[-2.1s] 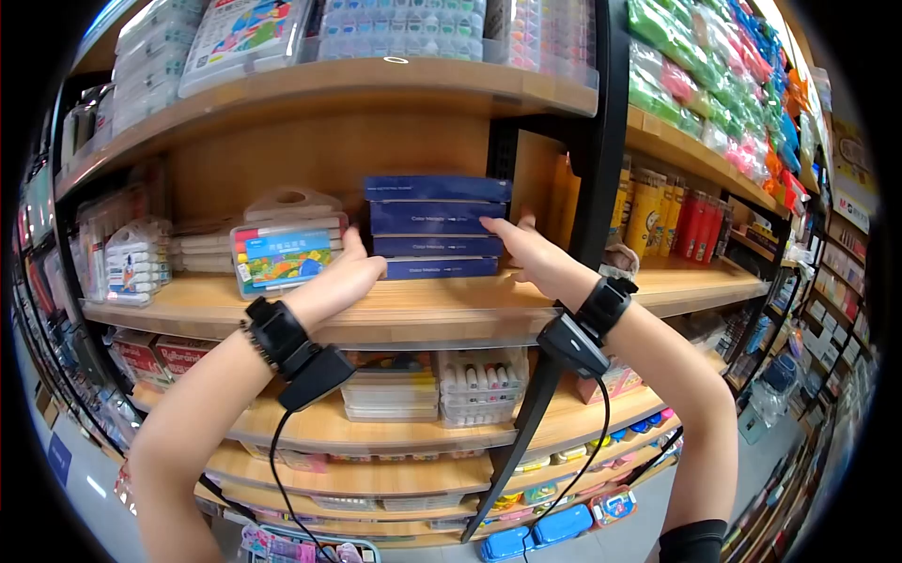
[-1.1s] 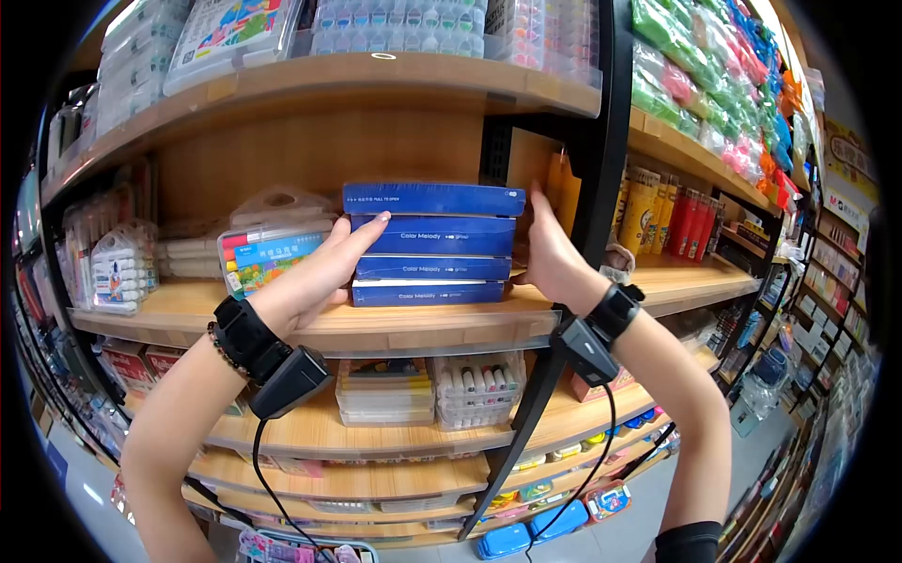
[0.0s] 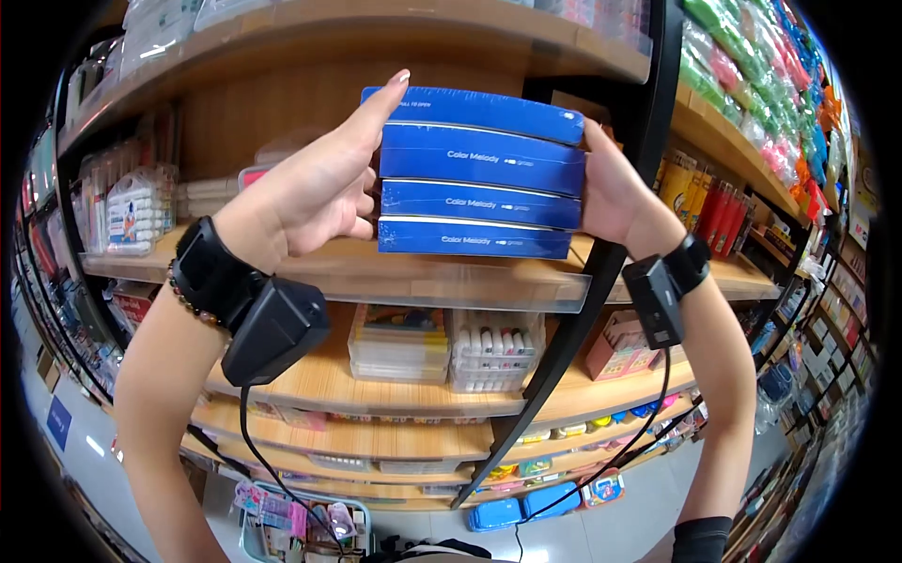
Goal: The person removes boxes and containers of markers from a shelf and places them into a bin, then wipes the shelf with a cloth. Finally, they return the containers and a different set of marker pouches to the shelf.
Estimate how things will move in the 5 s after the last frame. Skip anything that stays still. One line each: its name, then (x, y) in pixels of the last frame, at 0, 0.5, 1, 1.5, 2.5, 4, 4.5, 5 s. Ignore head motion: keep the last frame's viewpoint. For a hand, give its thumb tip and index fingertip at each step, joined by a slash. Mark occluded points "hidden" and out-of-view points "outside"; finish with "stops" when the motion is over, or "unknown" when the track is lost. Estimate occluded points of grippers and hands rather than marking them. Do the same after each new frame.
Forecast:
stack of blue and white marker boxes: (479, 176) (475, 198) (487, 204) (482, 217) (449, 417) hidden hidden hidden
left hand: (400, 77)/(417, 147) (336, 118)/(374, 148) (373, 115)/(419, 145) (380, 123)/(418, 151) (186, 520)/(179, 422) unknown
right hand: (577, 111)/(524, 143) (588, 125)/(530, 171) (593, 126)/(539, 154) (583, 140)/(533, 161) (650, 463)/(582, 329) unknown

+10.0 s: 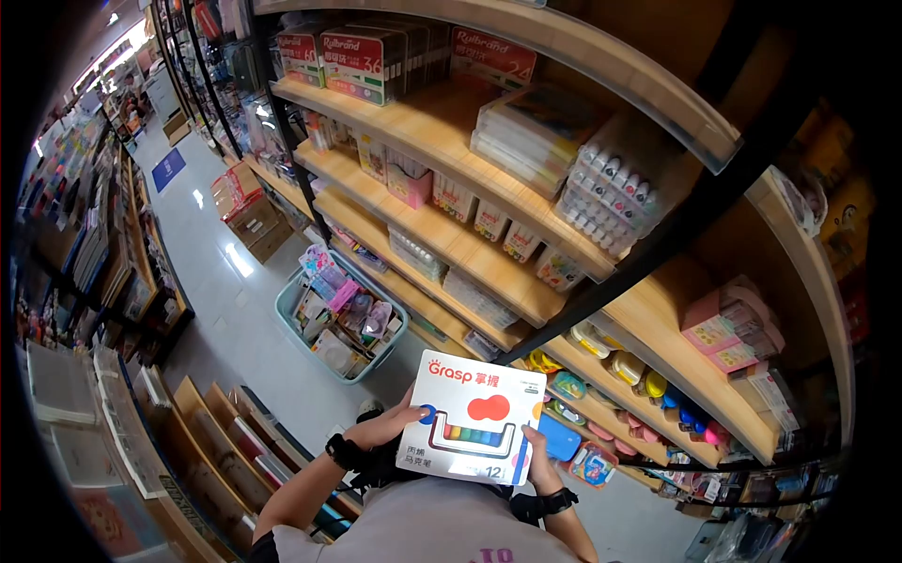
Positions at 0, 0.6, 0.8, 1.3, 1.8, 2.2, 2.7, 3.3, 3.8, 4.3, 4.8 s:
stack of blue and white marker boxes: (472, 418) (480, 418) (482, 418) (463, 381) (432, 325) (430, 331) (455, 308) (446, 315) (440, 342) (433, 398) (444, 423)
left hand: (427, 413)/(427, 386) (436, 409)/(438, 394) (439, 430)/(427, 382) (393, 460)/(391, 363) (346, 394)/(348, 297) (333, 383)/(353, 297) (354, 367)/(374, 273) (345, 369)/(368, 283) (299, 299)/(354, 279) (391, 414)/(387, 383) (422, 444)/(407, 425)
right hand: (526, 426)/(507, 420) (533, 427)/(512, 420) (535, 425)/(512, 420) (523, 386)/(497, 377) (499, 352)/(483, 340) (490, 367)/(475, 352) (519, 346)/(496, 335) (506, 356)/(480, 345) (492, 372)/(472, 361) (479, 407)/(471, 398) (481, 434)/(473, 431)

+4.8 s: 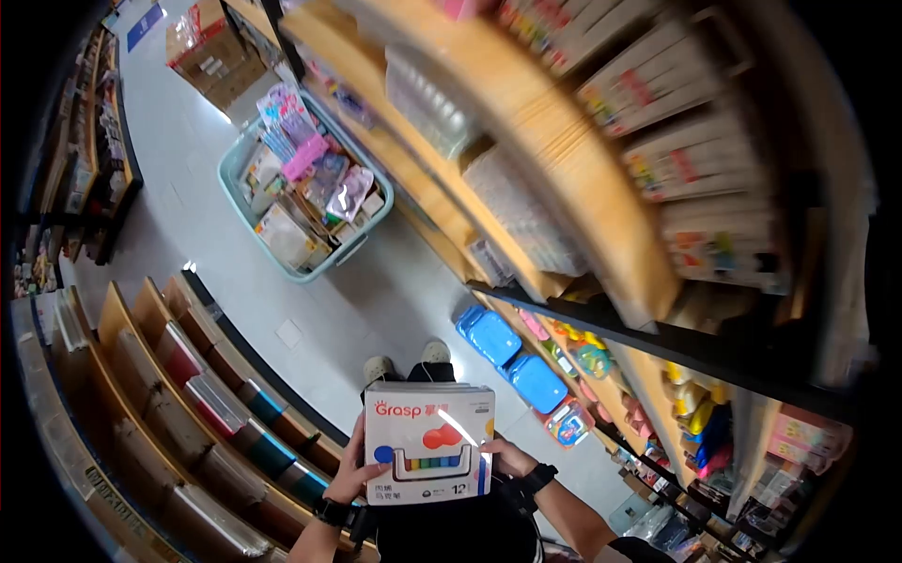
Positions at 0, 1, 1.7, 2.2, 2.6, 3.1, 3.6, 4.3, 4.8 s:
stack of blue and white marker boxes: (428, 443) (425, 296) (434, 296) (443, 295) (443, 294) (446, 296) stops
left hand: (388, 468)/(367, 413) (405, 294)/(405, 280) (416, 288)/(421, 278) (424, 287)/(431, 275) (424, 287)/(431, 275) (432, 288)/(435, 276) (391, 325)/(394, 314) (464, 543)/(476, 521) unknown
right hand: (478, 448)/(464, 426) (447, 311)/(439, 304) (450, 312)/(446, 305) (459, 312)/(454, 304) (450, 317)/(444, 317) (445, 326)/(439, 322) (471, 337)/(465, 338) (522, 520)/(509, 459) unknown

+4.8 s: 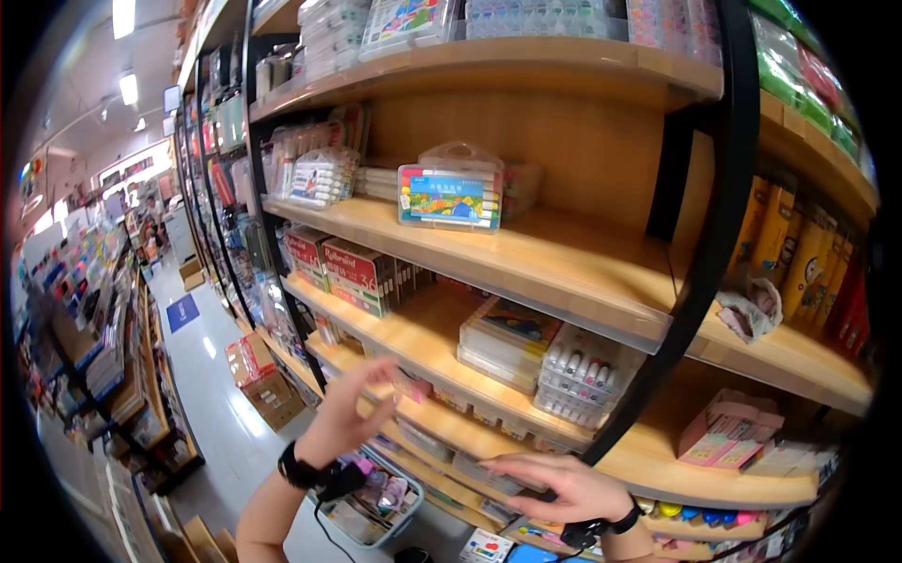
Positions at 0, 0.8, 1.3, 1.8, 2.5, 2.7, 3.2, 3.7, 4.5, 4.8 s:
clear marker case with handle: (450, 191) (453, 193) (452, 195) (416, 167) (451, 521) (475, 549) outside outside (494, 546) (494, 545)
left hand: (395, 403)/(394, 366) (406, 201)/(397, 160) (407, 212)/(414, 169) (389, 206)/(369, 149) (428, 530)/(430, 478) (462, 556)/(463, 509) outside outside outside outside
right hand: (513, 505)/(494, 465) (453, 200)/(469, 142) (444, 206)/(452, 155) (426, 187)/(399, 124) (473, 534)/(482, 487) outside/(503, 519) outside outside/(484, 552) (492, 545)/(492, 530) (490, 543)/(490, 528)

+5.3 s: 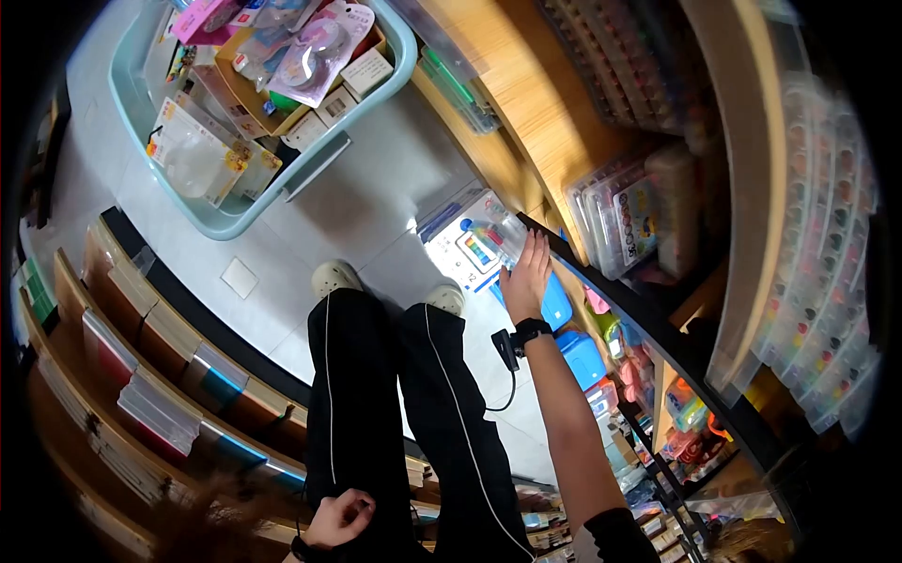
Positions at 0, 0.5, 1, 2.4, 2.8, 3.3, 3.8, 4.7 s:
right hand: (506, 267)/(532, 232) (506, 400)/(528, 366) unknown

